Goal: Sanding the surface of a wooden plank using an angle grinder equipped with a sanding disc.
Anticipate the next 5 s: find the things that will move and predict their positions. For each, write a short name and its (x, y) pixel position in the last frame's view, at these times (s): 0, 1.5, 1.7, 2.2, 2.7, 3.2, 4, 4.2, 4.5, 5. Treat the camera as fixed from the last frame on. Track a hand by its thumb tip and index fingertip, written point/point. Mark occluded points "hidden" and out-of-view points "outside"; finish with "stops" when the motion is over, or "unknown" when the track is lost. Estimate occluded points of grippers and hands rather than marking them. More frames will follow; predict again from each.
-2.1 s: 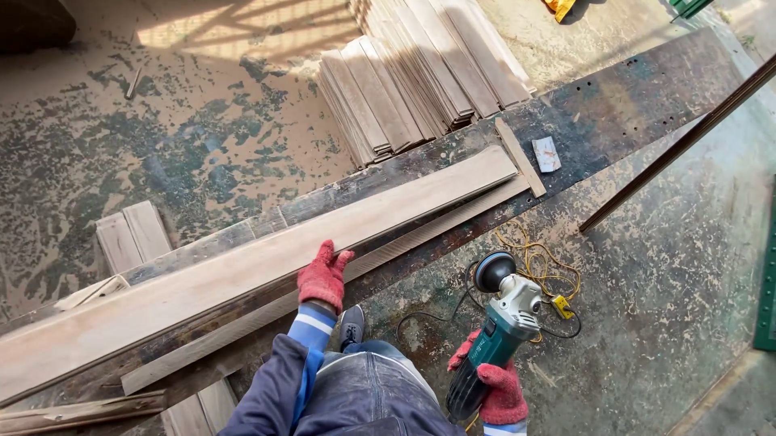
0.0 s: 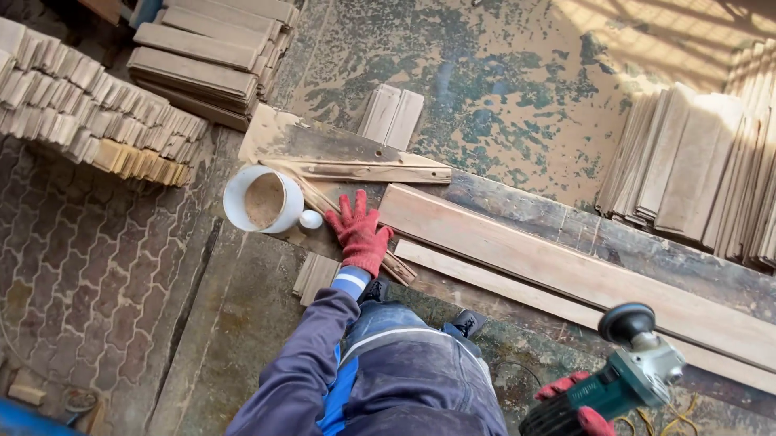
teal angle grinder with sanding disc: (612, 388) (510, 298) (506, 297) (491, 290) (471, 279) (441, 267) (394, 250) (406, 254) stops
left hand: (389, 228)/(375, 214) (523, 314)/(527, 306) (519, 313)/(523, 304) (503, 306)/(508, 298) (481, 292)/(486, 286) (446, 277)/(453, 270) (403, 258)/(410, 252) (415, 263)/(422, 259) (419, 263)/(426, 260) (415, 257)/(422, 252)
right hand: (574, 409)/(569, 370) (472, 358)/(482, 339) (470, 357)/(481, 339) (458, 352)/(467, 335) (444, 343)/(453, 326) (419, 333)/(431, 316) (382, 316)/(399, 295) (391, 320)/(404, 301) (396, 320)/(408, 303) (392, 315)/(405, 298)

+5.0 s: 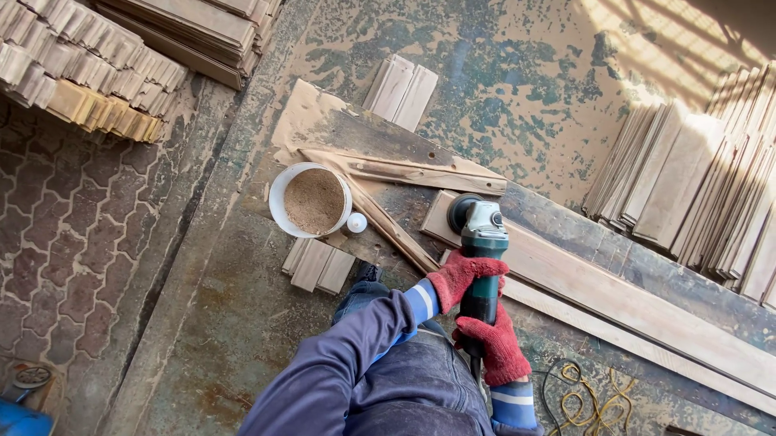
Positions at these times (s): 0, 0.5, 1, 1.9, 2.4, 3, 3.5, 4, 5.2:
teal angle grinder with sanding disc: (483, 259) (475, 255) (571, 314) (559, 299) (493, 270) (482, 267) (523, 286) (514, 279) (586, 325)
left hand: (500, 271)/(498, 263) (497, 284)/(491, 274) (588, 345)/(578, 327) (574, 331)/(564, 311) (504, 300)/(501, 285) (500, 289)/(494, 281) (536, 310)/(530, 300) (534, 301)/(526, 289) (611, 349)/(597, 334)
right hand: (462, 324)/(468, 305) (465, 322)/(468, 302) (537, 363)/(538, 348) (523, 348)/(521, 337) (465, 326)/(465, 314) (462, 327)/(467, 312) (489, 339)/(489, 327) (492, 339)/(495, 325) (548, 371)/(542, 359)

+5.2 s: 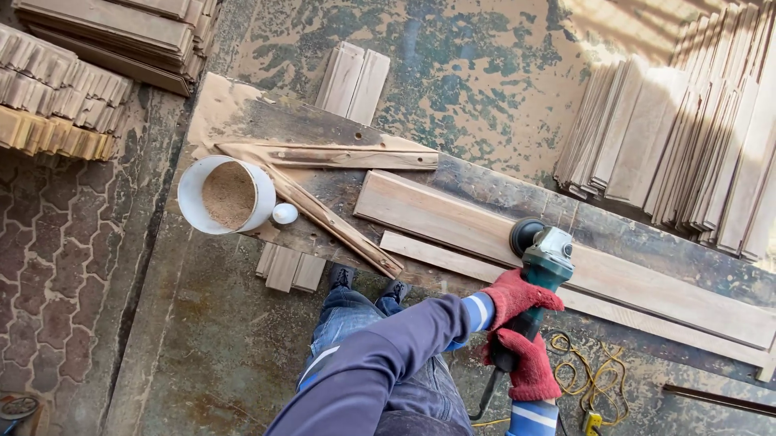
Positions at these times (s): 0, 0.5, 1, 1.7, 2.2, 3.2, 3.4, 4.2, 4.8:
teal angle grinder with sanding disc: (535, 283) (441, 241) (390, 236) (447, 256) (370, 248) (363, 246) (376, 246) (375, 232) (367, 232)
left hand: (555, 304)/(546, 291) (458, 258)/(455, 248) (408, 250)/(408, 244) (462, 275)/(459, 264) (391, 266)/(389, 255) (381, 264)/(380, 255) (394, 263)/(395, 253) (395, 241)/(390, 234) (383, 247)/(383, 235)
right hand: (502, 337)/(498, 325) (421, 303)/(426, 292) (382, 303)/(389, 284) (425, 319)/(428, 307) (366, 317)/(374, 296) (359, 316)/(369, 297) (368, 314)/(379, 295) (360, 284)/(371, 276) (358, 285)/(363, 275)

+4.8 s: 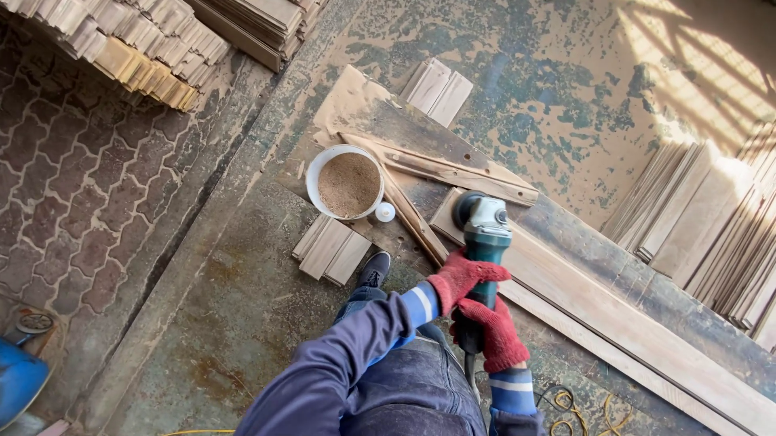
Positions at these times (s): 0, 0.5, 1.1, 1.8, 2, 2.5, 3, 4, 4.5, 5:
teal angle grinder with sanding disc: (483, 257) (549, 299) (495, 265) (471, 253) (491, 260) (568, 312) (484, 262) (522, 285) (606, 340) (594, 325)
left hand: (503, 276)/(496, 263) (567, 321)/(556, 308) (513, 282)/(504, 273) (496, 266)/(481, 261) (511, 277)/(502, 269) (588, 336)/(575, 321) (509, 276)/(498, 265) (548, 307)/(533, 291) (631, 360)/(614, 347) (618, 345)/(603, 333)
right hand: (465, 305)/(464, 296) (520, 339)/(511, 331) (475, 310)/(473, 305) (453, 297)/(462, 295) (474, 308)/(477, 302) (533, 346)/(524, 337) (466, 306)/(469, 300) (500, 325)/(505, 320) (569, 373)/(561, 365) (562, 363)/(554, 356)

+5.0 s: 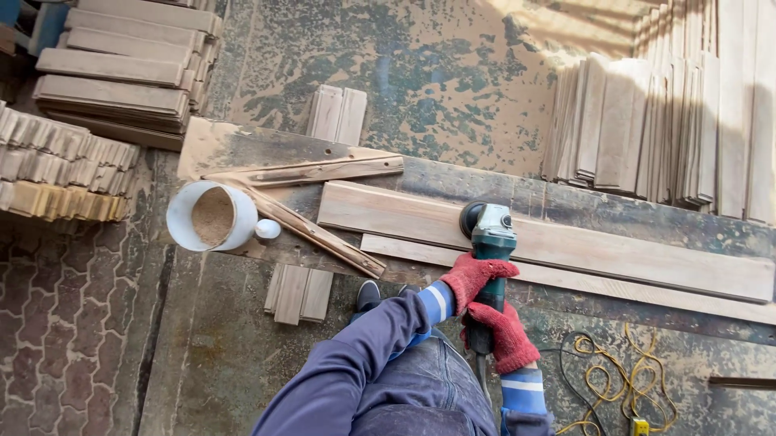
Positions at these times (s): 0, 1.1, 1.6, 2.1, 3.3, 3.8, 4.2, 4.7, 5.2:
teal angle grinder with sanding disc: (490, 260) (536, 265) (484, 252) (497, 256) (533, 266) (474, 254) (407, 255) (513, 274) (447, 261)
left hand: (510, 270)/(503, 265) (565, 274)/(543, 263) (507, 253)/(490, 247) (519, 263)/(509, 257) (556, 275)/(544, 270) (495, 258)/(486, 253) (423, 262)/(430, 259) (534, 285)/(523, 278) (467, 269)/(460, 262)
right hand: (475, 310)/(472, 305) (517, 310)/(519, 306) (479, 300)/(485, 296) (489, 304)/(486, 299) (516, 310)/(507, 308) (469, 302)/(465, 300) (406, 308)/(418, 301) (500, 324)/(494, 320) (447, 316)/(446, 308)

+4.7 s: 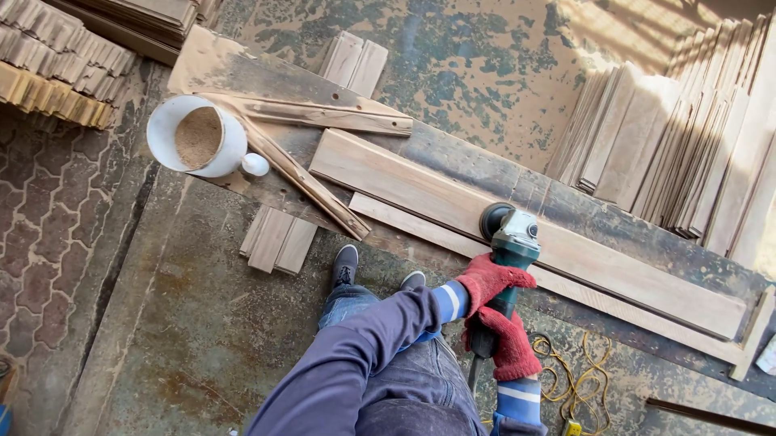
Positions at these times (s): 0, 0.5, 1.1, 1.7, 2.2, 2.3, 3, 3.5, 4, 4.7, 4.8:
teal angle grinder with sanding disc: (507, 266) (444, 240) (433, 233) (471, 257) (373, 221) (379, 221) (518, 282) (433, 247) (499, 259) (398, 207) (422, 212)
left hand: (527, 281)/(516, 273) (463, 251)/(457, 244) (453, 242)/(444, 236) (490, 271)/(482, 262) (397, 235)/(397, 231) (404, 231)/(397, 232) (542, 299)/(530, 288) (464, 259)/(448, 251) (518, 272)/(509, 263) (426, 212)/(415, 209) (449, 220)/(435, 215)
right hand: (483, 314)/(477, 309) (432, 295)/(432, 287) (419, 288)/(424, 280) (452, 310)/(448, 303) (363, 275)/(376, 271) (370, 277)/(382, 272) (495, 331)/(490, 324) (425, 306)/(431, 290) (476, 306)/(470, 302) (390, 258)/(399, 250) (408, 263)/(419, 259)

